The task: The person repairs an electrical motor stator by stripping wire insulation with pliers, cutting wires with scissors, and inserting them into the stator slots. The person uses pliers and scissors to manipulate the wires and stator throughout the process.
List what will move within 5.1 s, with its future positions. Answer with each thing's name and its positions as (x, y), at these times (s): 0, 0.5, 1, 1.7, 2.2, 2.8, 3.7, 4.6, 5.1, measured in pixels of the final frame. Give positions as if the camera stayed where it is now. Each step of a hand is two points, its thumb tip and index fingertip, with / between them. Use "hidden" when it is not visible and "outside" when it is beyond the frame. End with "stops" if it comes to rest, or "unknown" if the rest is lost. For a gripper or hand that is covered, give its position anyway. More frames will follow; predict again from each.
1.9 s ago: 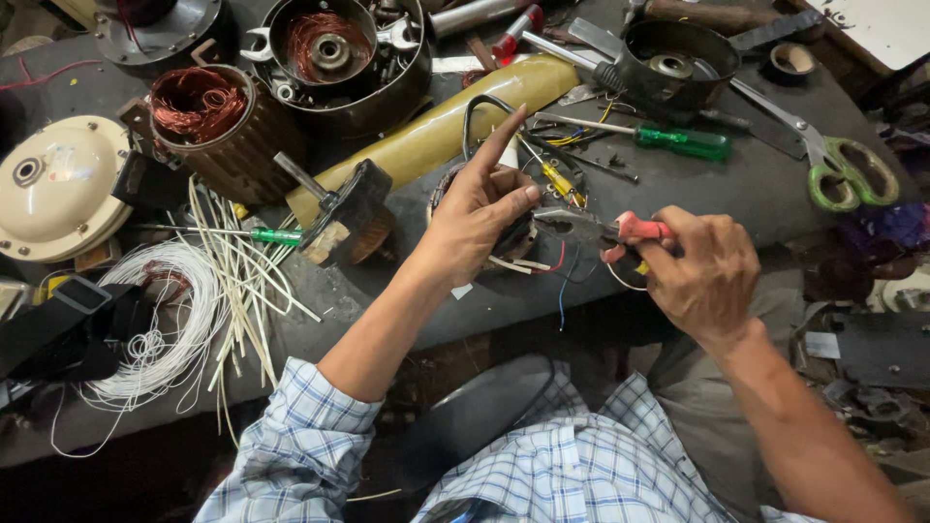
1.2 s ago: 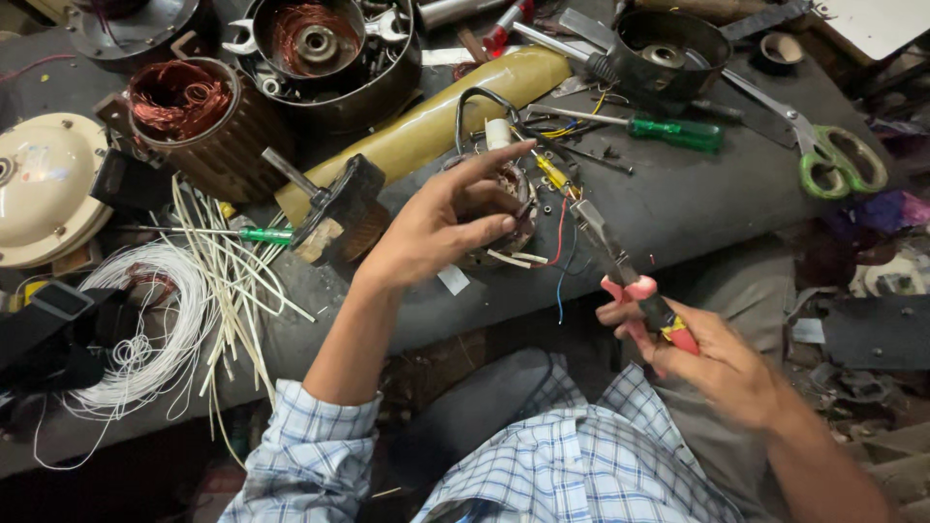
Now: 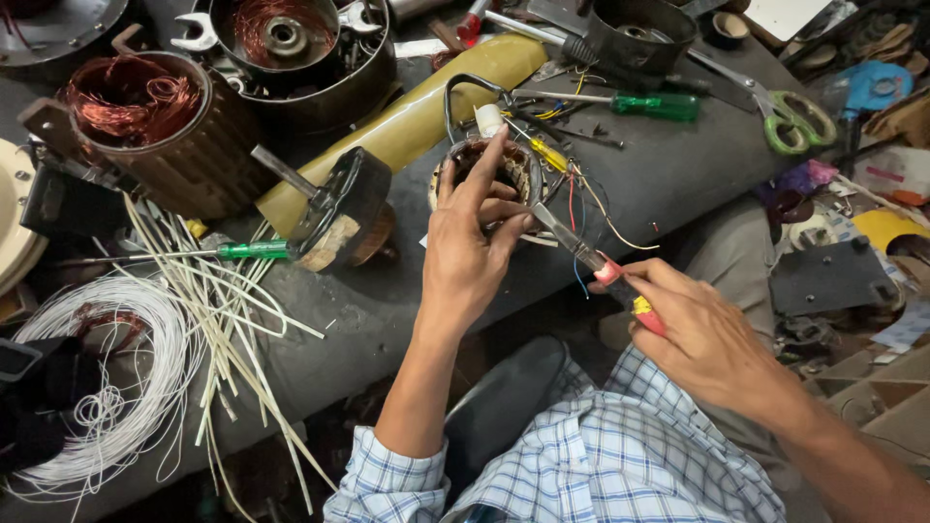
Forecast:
red-handled pliers: (606, 270) (608, 268) (616, 265) (610, 262) (628, 254) (626, 247) (626, 248) (636, 234) (640, 230)
left hand: (524, 219)/(501, 125) (520, 223)/(504, 125) (521, 226)/(502, 126) (524, 220)/(484, 114) (527, 219)/(483, 116) (526, 224)/(490, 122) (543, 219)/(506, 117) stops
right hand: (636, 326)/(609, 268) (642, 325)/(603, 285) (648, 327)/(614, 276) (647, 314)/(613, 255) (667, 314)/(618, 260) (665, 295)/(630, 248) (665, 300)/(634, 246) (680, 286)/(641, 231) (675, 281)/(649, 227)

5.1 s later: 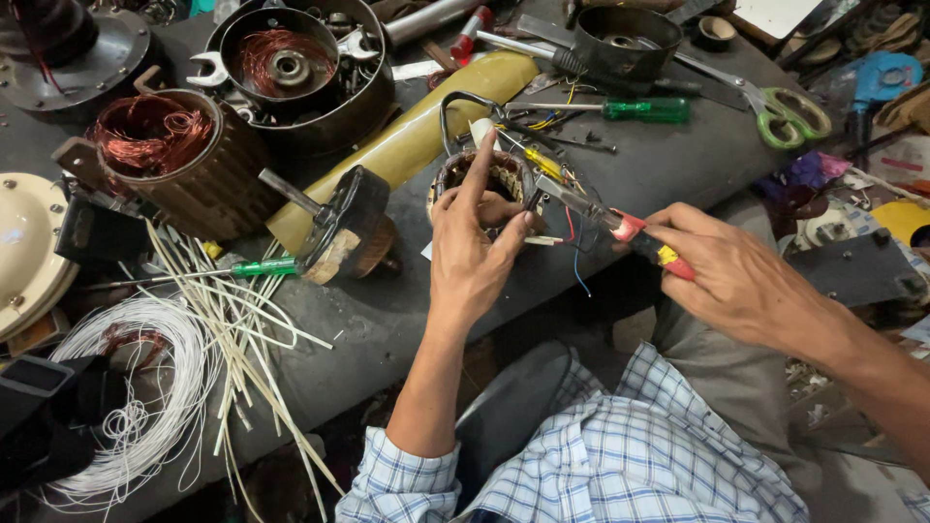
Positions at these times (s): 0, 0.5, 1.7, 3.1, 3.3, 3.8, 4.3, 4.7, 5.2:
red-handled pliers: (626, 230) (629, 228) (639, 204) (624, 211) (622, 199) (624, 204) (630, 248) (611, 242) (600, 246)
small motor stator with lead wires: (484, 193) (487, 194) (487, 197) (488, 202) (487, 199) (490, 200) (503, 197) stops
left hand: (527, 224)/(488, 131) (525, 204)/(496, 120) (538, 192)/(506, 93) (543, 163)/(561, 92) (538, 161)/(543, 83) (543, 158)/(536, 84) (547, 168)/(538, 96) (552, 166)/(541, 99) (548, 169)/(538, 111)
right hand: (663, 277)/(635, 226) (672, 265)/(625, 236) (689, 214)/(647, 199) (633, 242)/(654, 193) (654, 196)/(656, 183) (656, 241)/(633, 205) (703, 264)/(645, 293) (682, 249)/(650, 269) (653, 264)/(650, 270)

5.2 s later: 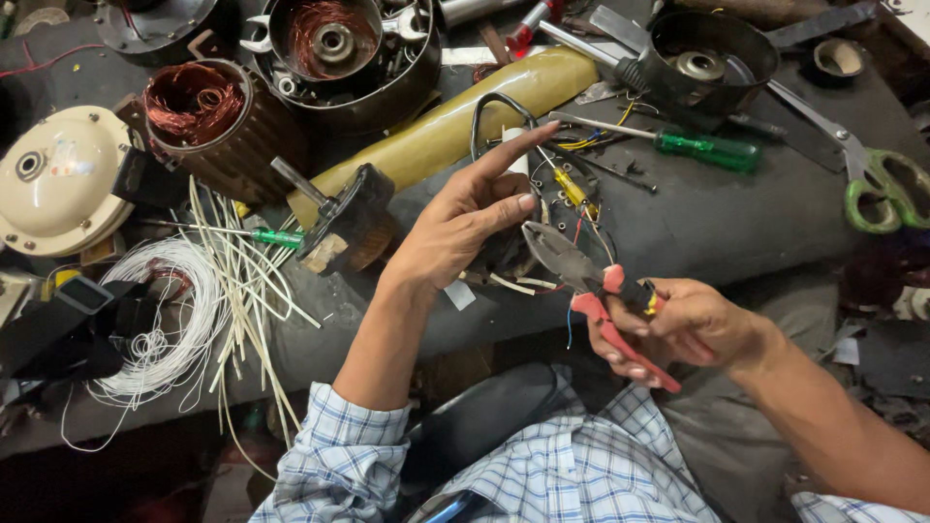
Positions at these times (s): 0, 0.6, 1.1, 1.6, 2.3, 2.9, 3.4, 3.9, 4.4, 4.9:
red-handled pliers: (600, 291) (598, 298) (619, 305) (622, 304) (723, 378) (733, 382) (729, 256) (664, 183) (672, 186) (672, 186)
small motor stator with lead wires: (494, 228) (495, 227) (490, 231) (477, 238) (481, 240) (479, 236) stops
left hand: (540, 207)/(552, 130) (532, 197)/(537, 120) (525, 207)/(532, 136) (515, 286)/(496, 174) (502, 280)/(471, 189) (511, 294)/(471, 199) (517, 276)/(471, 193) (519, 273)/(467, 192) (504, 280)/(466, 201) (489, 283)/(456, 199)
right hand: (652, 328)/(650, 331) (632, 337)/(613, 326) (655, 354)/(611, 343) (655, 356)/(651, 360) (744, 434)/(730, 435) (749, 433)/(733, 427) (731, 309)/(748, 269) (669, 223)/(675, 181) (544, 265)/(544, 238) (537, 249)/(534, 226)

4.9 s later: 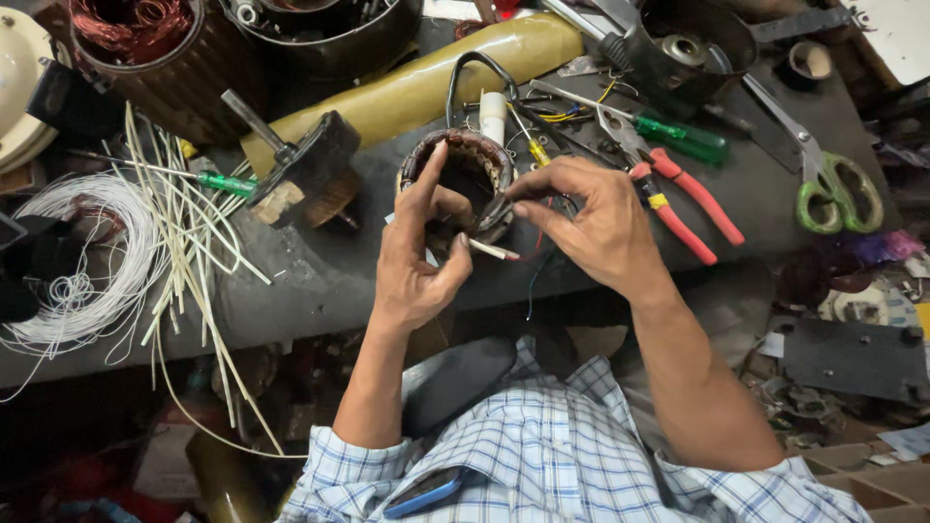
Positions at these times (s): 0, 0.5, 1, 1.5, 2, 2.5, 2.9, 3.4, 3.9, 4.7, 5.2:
left hand: (462, 243)/(438, 148) (460, 240)/(436, 146) (472, 248)/(443, 153) (473, 249)/(442, 154) (476, 261)/(445, 156) (483, 260)/(469, 173) (485, 255)/(468, 168) (476, 252)/(473, 171) (479, 247)/(471, 167) (475, 237)/(464, 156) (472, 247)/(459, 162)
right hand: (516, 212)/(516, 188) (508, 225)/(506, 198) (508, 228)/(503, 201) (516, 244)/(510, 212) (497, 261)/(500, 235) (493, 263)/(500, 242) (493, 255)/(499, 236) (599, 242)/(601, 229) (624, 291)/(634, 267) (636, 282)/(637, 268) (663, 272)/(664, 262)

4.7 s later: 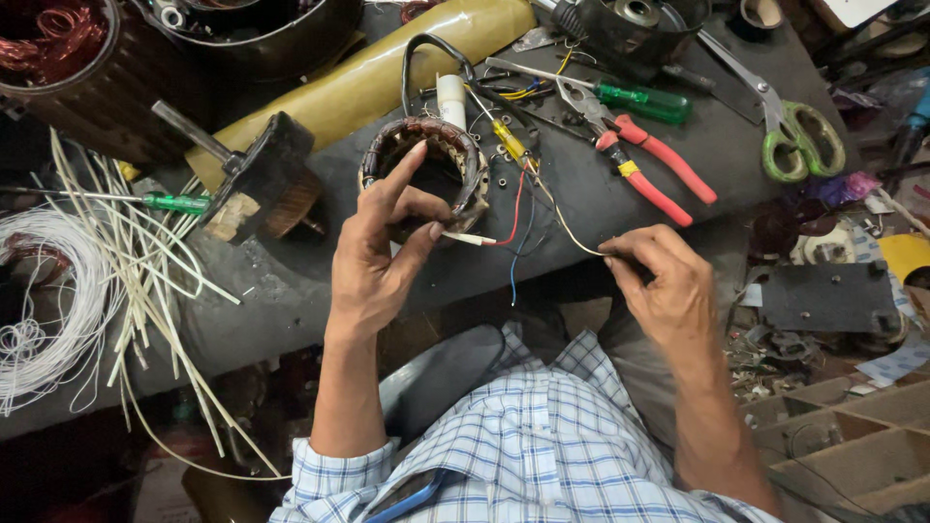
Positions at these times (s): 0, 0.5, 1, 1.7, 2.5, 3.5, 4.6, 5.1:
red-handled pliers: (616, 134) (616, 134) (616, 134) (622, 140) (616, 288) (541, 276) (592, 208) (613, 168)
small motor stator with lead wires: (423, 173) (423, 177) (421, 180) (427, 190) (413, 185) (396, 173) stops
left hand: (442, 231)/(419, 147) (441, 241)/(415, 154) (418, 222)/(363, 121) (444, 219)/(417, 113) (439, 231)/(406, 147) (443, 218)/(343, 136) (440, 223)/(365, 127) (443, 220)/(366, 127)
right hand: (608, 256)/(608, 242) (633, 243)/(633, 232) (670, 223)/(676, 211) (641, 195)/(653, 161) (622, 361)/(606, 354) (569, 352)/(546, 306) (653, 258)/(605, 209) (672, 180)/(646, 156)

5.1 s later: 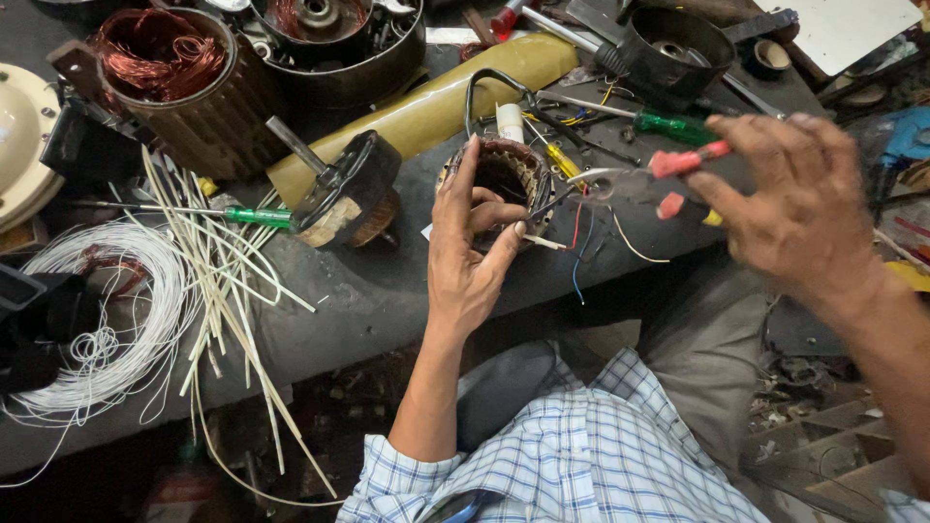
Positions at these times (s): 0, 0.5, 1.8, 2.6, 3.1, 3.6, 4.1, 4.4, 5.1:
red-handled pliers: (666, 185) (636, 189) (625, 188) (678, 199) (600, 299) (586, 289) (590, 286) (603, 283) (600, 287)
right hand: (720, 191)/(698, 172) (695, 178)/(661, 157) (699, 162)/(667, 142) (732, 246)/(698, 219) (623, 369)/(589, 310) (607, 355)/(605, 300) (615, 344)/(590, 293) (627, 344)/(608, 292) (630, 342)/(605, 286)

